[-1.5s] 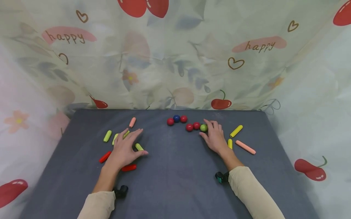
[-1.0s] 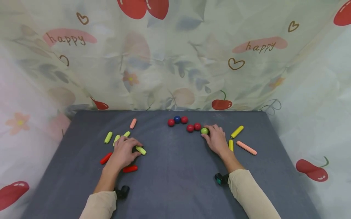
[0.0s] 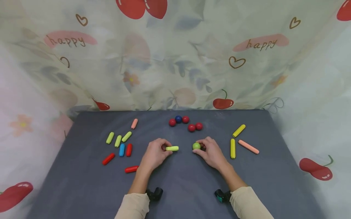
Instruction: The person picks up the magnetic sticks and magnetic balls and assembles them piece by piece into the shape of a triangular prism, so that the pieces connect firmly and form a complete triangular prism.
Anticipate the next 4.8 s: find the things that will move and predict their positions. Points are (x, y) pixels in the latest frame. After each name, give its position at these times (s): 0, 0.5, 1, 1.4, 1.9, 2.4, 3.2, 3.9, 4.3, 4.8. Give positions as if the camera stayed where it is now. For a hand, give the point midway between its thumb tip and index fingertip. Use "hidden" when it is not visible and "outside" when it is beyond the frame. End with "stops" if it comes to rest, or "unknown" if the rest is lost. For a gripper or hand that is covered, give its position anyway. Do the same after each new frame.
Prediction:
short lime magnetic stick: (172, 148) (184, 153) stops
red magnetic ball: (172, 122) (172, 122) (172, 122) (172, 122) (171, 123) (167, 141) (173, 153) stops
red magnetic stick: (132, 169) (132, 169) (132, 169) (132, 169) (132, 169) (132, 169) (132, 169) (132, 169) (135, 163) (165, 138)
left hand: (172, 149) (184, 153) (178, 144) (172, 120) (172, 123) (169, 140) (172, 151) (134, 161) (137, 160) (166, 139)

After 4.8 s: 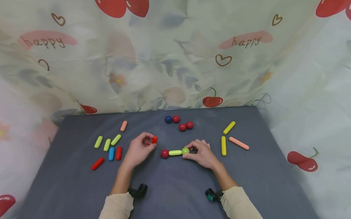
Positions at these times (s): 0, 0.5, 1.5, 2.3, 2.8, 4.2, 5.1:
green magnetic ball: (185, 151) (185, 152) (185, 153) (185, 158) (176, 163) (162, 151) (163, 151)
short lime magnetic stick: (175, 153) (175, 153) (175, 153) (174, 155) (170, 154) (167, 141) (167, 141)
red magnetic ball: (165, 154) (165, 154) (164, 151) (164, 153) (164, 147) (171, 133) (171, 134)
red magnetic stick: (154, 140) (167, 140) (167, 142) (171, 143) (174, 145) (177, 140) (177, 141)
red magnetic ball: (182, 127) (182, 127) (182, 128) (177, 134) (184, 143) (184, 146) (185, 147)
red magnetic stick: (119, 153) (119, 153) (119, 153) (119, 153) (119, 153) (131, 148) (173, 149)
left hand: (156, 140) (168, 139) (166, 150) (167, 150) (164, 147) (133, 147) (173, 148)
right hand: (183, 151) (183, 151) (183, 129) (176, 133) (182, 141) (183, 145) (183, 145)

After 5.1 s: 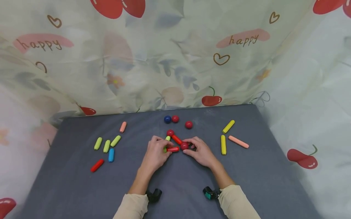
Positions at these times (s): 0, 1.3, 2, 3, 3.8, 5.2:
red magnetic ball: (171, 133) (171, 133) (171, 133) (171, 133) (171, 133) (178, 138)
red magnetic stick: (177, 140) (177, 140) (177, 140) (177, 140) (177, 140) (180, 147)
red magnetic ball: (184, 147) (183, 149) (182, 149) (182, 149) (183, 149) (181, 158)
short lime magnetic stick: (116, 141) (116, 141) (117, 134) (160, 146) stops
red magnetic ball: (189, 125) (189, 125) (189, 125) (189, 125) (188, 125) (161, 141)
left hand: (173, 148) (138, 138) (121, 131) (163, 145) stops
right hand: (183, 145) (182, 148) (182, 148) (181, 148) (187, 123) (177, 136)

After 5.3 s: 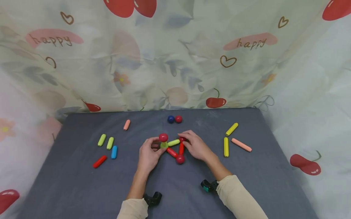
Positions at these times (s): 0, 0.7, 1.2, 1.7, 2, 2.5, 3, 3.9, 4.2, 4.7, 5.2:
green magnetic ball: (165, 146) (180, 135) (180, 135) (180, 135) (180, 135) (180, 135) (180, 135) (180, 135) (180, 135) (175, 137) (170, 139)
short lime magnetic stick: (174, 143) (186, 142) (186, 142) (186, 142) (186, 142) (186, 142) (186, 142) (186, 142) (186, 142) (184, 140) (179, 138)
red magnetic ball: (182, 139) (191, 150) (191, 150) (191, 150) (191, 150) (191, 150) (194, 148) (194, 148) (194, 148) (194, 142) (188, 136)
red magnetic stick: (182, 148) (182, 151) (182, 151) (182, 151) (182, 151) (182, 151) (182, 151) (182, 151) (182, 151) (187, 149) (187, 140)
red magnetic ball: (180, 159) (172, 152) (172, 152) (172, 152) (172, 152) (172, 152) (172, 152) (172, 152) (172, 152) (178, 157) (183, 153)
red magnetic stick: (172, 153) (177, 142) (177, 142) (177, 142) (177, 142) (177, 142) (177, 142) (177, 142) (177, 142) (176, 142) (176, 147)
short lime magnetic stick: (164, 144) (181, 132) (181, 132) (181, 132) (181, 132) (181, 132) (181, 132) (181, 132) (181, 132) (175, 133) (169, 136)
red magnetic ball: (163, 137) (182, 125) (182, 125) (182, 125) (182, 125) (182, 125) (182, 125) (182, 125) (182, 125) (176, 127) (170, 130)
blue magnetic stick: (114, 152) (114, 152) (114, 152) (125, 143) (159, 142) (170, 146) (173, 145) (173, 145) (173, 145) (179, 152) (184, 151)
dark blue magnetic ball: (171, 119) (171, 119) (171, 119) (171, 119) (171, 119) (171, 119) (171, 119) (167, 123) (172, 134) (179, 146) (185, 145)
left hand: (164, 143) (161, 146) (116, 145) (128, 142) (160, 142) (171, 145) (168, 134) (169, 122) (174, 134) (170, 133) (172, 137)
right hand: (180, 138) (188, 149) (188, 149) (188, 149) (188, 149) (188, 149) (191, 147) (191, 147) (191, 147) (192, 140) (183, 152)

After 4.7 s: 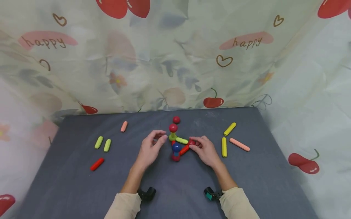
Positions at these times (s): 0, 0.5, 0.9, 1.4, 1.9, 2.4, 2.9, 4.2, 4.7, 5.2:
green magnetic ball: (172, 138) (167, 141) (167, 145) stops
short lime magnetic stick: (182, 141) (176, 139) (171, 136) stops
red magnetic ball: (192, 143) (185, 136) (172, 129) stops
red magnetic stick: (184, 150) (184, 141) (179, 135) stops
red magnetic ball: (176, 158) (181, 154) (186, 142) (187, 143) (187, 143) (187, 143) hidden hidden hidden hidden
short lime magnetic stick: (173, 134) (167, 138) stops
red magnetic ball: (173, 128) (167, 131) stops
blue magnetic stick: (177, 153) (182, 152) (187, 138) stops
dark blue magnetic ball: (177, 147) (182, 146) (187, 132) stops
long yellow magnetic stick: (224, 147) (224, 147) (224, 147) (224, 147) (212, 143) (183, 119) (177, 128) (179, 138) stops
left hand: (167, 134) (170, 138) (169, 143) (169, 142) (169, 142) (169, 142) (169, 142) (169, 142) (165, 140) (104, 154)
right hand: (190, 141) (181, 153) (187, 140) (215, 142) (211, 139) (182, 119) (176, 128) (184, 142) stops

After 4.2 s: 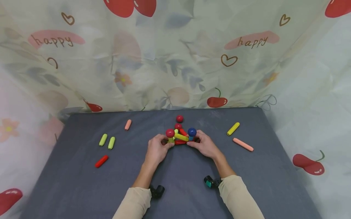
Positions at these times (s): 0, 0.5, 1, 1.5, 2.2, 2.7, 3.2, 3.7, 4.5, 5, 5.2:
green magnetic ball: (171, 142) (171, 142) (171, 142) (171, 142) (171, 142) (170, 140) (168, 139) (172, 135) (194, 138) (198, 138) (199, 137)
short lime magnetic stick: (175, 132) (175, 132) (175, 132) (175, 132) hidden hidden hidden (184, 136) (189, 146) (191, 144) (191, 144)
red magnetic ball: (178, 127) (178, 127) (178, 127) (178, 127) (178, 127) (178, 127) (181, 127) (191, 137) (183, 155) (184, 151) (184, 150)
red magnetic stick: (183, 132) (183, 132) (183, 132) (183, 132) (183, 132) (185, 136) (187, 139) (188, 142) (179, 145) (181, 141) (182, 140)
red magnetic ball: hidden hidden hidden hidden hidden hidden hidden hidden (174, 138) (178, 133) (178, 132)
red magnetic stick: (180, 143) (180, 143) (180, 143) (180, 143) (180, 143) (180, 143) (177, 141) (180, 140) (184, 139) (188, 136) (189, 136)
short lime magnetic stick: (171, 139) (171, 139) (171, 139) (171, 139) hidden hidden (168, 135) (172, 130) (196, 135) (199, 135) (200, 135)
red magnetic ball: (170, 133) (170, 133) (170, 133) (170, 133) (170, 133) (169, 131) (167, 129) (172, 125) (197, 130) (201, 129) (201, 129)
blue magnetic stick: (191, 139) (191, 139) (191, 139) (191, 139) (191, 139) (191, 139) (188, 141) (182, 149) (175, 133) (179, 129) (180, 127)
dark blue magnetic ball: (192, 132) (192, 132) (192, 132) (192, 132) (192, 132) (192, 132) (189, 134) (182, 143) (176, 127) (181, 122) (181, 121)
long yellow magnetic stick: (182, 137) (182, 137) (182, 137) (182, 137) (182, 137) (182, 137) (179, 137) (175, 140) (185, 134) (189, 131) (190, 131)
red magnetic stick: (102, 161) (102, 161) (102, 161) (105, 146) (180, 127) (182, 132) (178, 132) (177, 133) (186, 129) (190, 125) (191, 125)
left hand: (172, 141) (168, 139) (108, 151) (109, 146) (180, 129) (181, 132) (172, 137) (176, 140) (173, 138) (136, 122) (129, 120)
right hand: (187, 141) (188, 140) (188, 140) (188, 140) (188, 140) (187, 140) (185, 143) (188, 138) (193, 140) (195, 137) (196, 136)

